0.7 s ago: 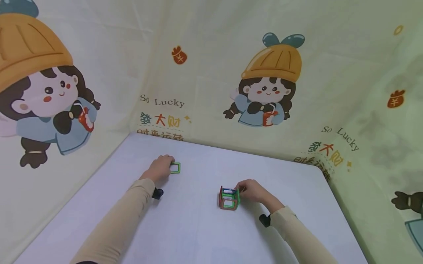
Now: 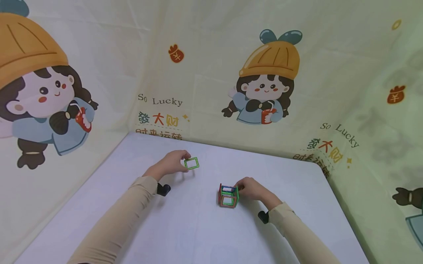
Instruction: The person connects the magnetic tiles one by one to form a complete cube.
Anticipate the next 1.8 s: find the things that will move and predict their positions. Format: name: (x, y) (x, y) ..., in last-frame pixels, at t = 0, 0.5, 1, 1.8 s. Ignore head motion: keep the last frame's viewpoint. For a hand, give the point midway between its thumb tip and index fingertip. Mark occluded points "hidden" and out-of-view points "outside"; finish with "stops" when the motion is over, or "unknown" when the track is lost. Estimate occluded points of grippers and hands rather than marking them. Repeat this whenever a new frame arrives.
green square magnetic tile: (192, 164) (203, 165) (213, 170) (228, 185)
left hand: (188, 166) (199, 168) (209, 173) (224, 188)

